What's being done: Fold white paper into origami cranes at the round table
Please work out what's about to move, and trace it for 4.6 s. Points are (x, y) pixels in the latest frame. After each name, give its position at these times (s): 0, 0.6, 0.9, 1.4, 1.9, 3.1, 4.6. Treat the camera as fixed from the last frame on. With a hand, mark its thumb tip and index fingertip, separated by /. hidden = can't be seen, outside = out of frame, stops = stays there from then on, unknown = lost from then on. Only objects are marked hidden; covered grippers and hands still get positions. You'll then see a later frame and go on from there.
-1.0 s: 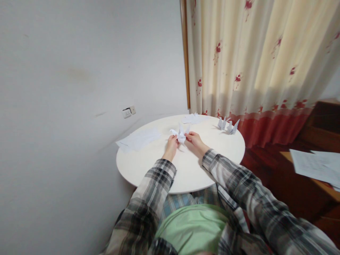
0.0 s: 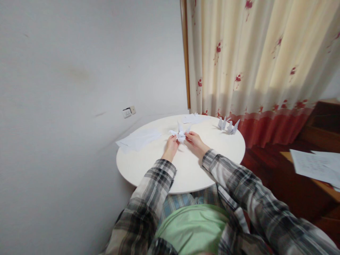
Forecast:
left hand: (178, 134)/(177, 135) (176, 134)/(174, 135) (176, 137)/(171, 131) (174, 135)/(171, 132) (179, 134)/(178, 136) stops

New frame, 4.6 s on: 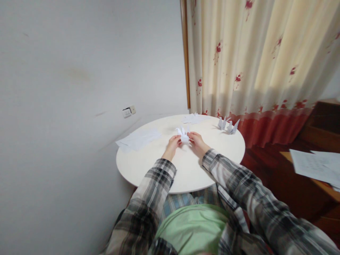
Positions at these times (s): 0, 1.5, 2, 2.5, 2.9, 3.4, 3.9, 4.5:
white origami crane: (184, 137) (186, 140) (187, 140) (187, 139) (189, 138) (191, 137) (192, 137) (195, 135)
right hand: (186, 134)/(189, 135) (187, 136)/(189, 135) (189, 137)/(189, 136) (190, 137)/(190, 135) (191, 135)/(191, 134) (193, 133)/(193, 133) (194, 132)/(194, 133) (197, 132)/(197, 132)

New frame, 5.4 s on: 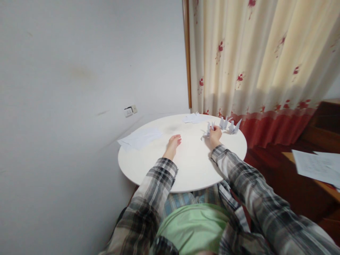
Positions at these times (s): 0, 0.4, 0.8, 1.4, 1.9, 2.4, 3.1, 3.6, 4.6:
white origami crane: (208, 132) (212, 130) (215, 131) (214, 131) (215, 130) (216, 131) (216, 130) (218, 130) (223, 131)
left hand: (181, 136)/(180, 136) (180, 137)/(179, 136) (179, 137)/(178, 136) (179, 137)/(178, 136) (180, 137)/(178, 136) (179, 137)/(178, 136) (180, 136)/(178, 136) (180, 136)/(178, 136) (168, 141)/(164, 134)
right hand: (212, 129)/(211, 129) (215, 128)/(214, 127) (218, 127)/(217, 126) stops

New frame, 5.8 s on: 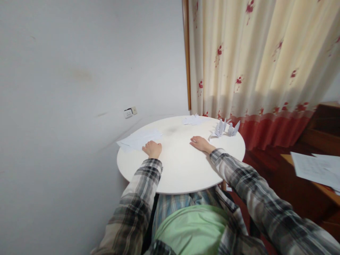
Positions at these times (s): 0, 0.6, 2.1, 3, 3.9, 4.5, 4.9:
white square paper sheet: (147, 137) (151, 137) (179, 151) stops
left hand: (158, 144)/(153, 144) (154, 145)/(154, 145) (179, 145)/(182, 142) (178, 145)/(176, 141) (178, 145)/(178, 141) (173, 143)/(168, 140) (174, 144)/(170, 140)
right hand: (191, 143)/(190, 141) (191, 143)/(191, 141) (183, 142)/(185, 145) (180, 145)/(180, 145) (179, 143)/(181, 139) stops

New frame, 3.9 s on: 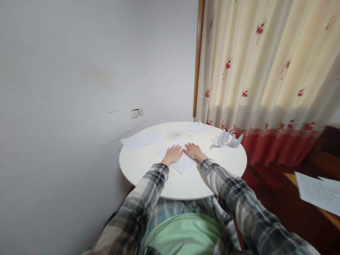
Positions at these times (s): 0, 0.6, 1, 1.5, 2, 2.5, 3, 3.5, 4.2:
white square paper sheet: (182, 159) (181, 159) (181, 159) (181, 159) (182, 160) (184, 159) (183, 145) (184, 143) (185, 143)
left hand: (182, 151)/(182, 147) (177, 148)/(173, 145) (178, 149)/(174, 145) (179, 150)/(175, 146) (180, 152)/(178, 147) (181, 153)/(178, 145) (174, 143)/(169, 139) (174, 144)/(174, 144) (171, 146)/(170, 142)
right hand: (183, 149)/(185, 145) (183, 150)/(185, 145) (183, 150)/(185, 146) (184, 150)/(185, 146) (190, 147)/(192, 140) (190, 149)/(194, 144) (194, 141)/(195, 140) stops

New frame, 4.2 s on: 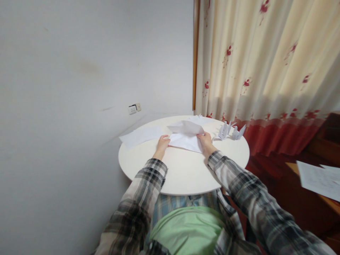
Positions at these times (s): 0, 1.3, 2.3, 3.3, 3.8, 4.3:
white square paper sheet: (185, 137) (180, 149) (179, 160) (183, 159) (186, 159) (189, 158)
left hand: (170, 140)/(169, 137) (176, 139)/(178, 139) (181, 142)/(180, 143) stops
right hand: (197, 135)/(196, 134) (192, 130)/(187, 137) (185, 143)/(190, 144) (186, 142)/(189, 143) stops

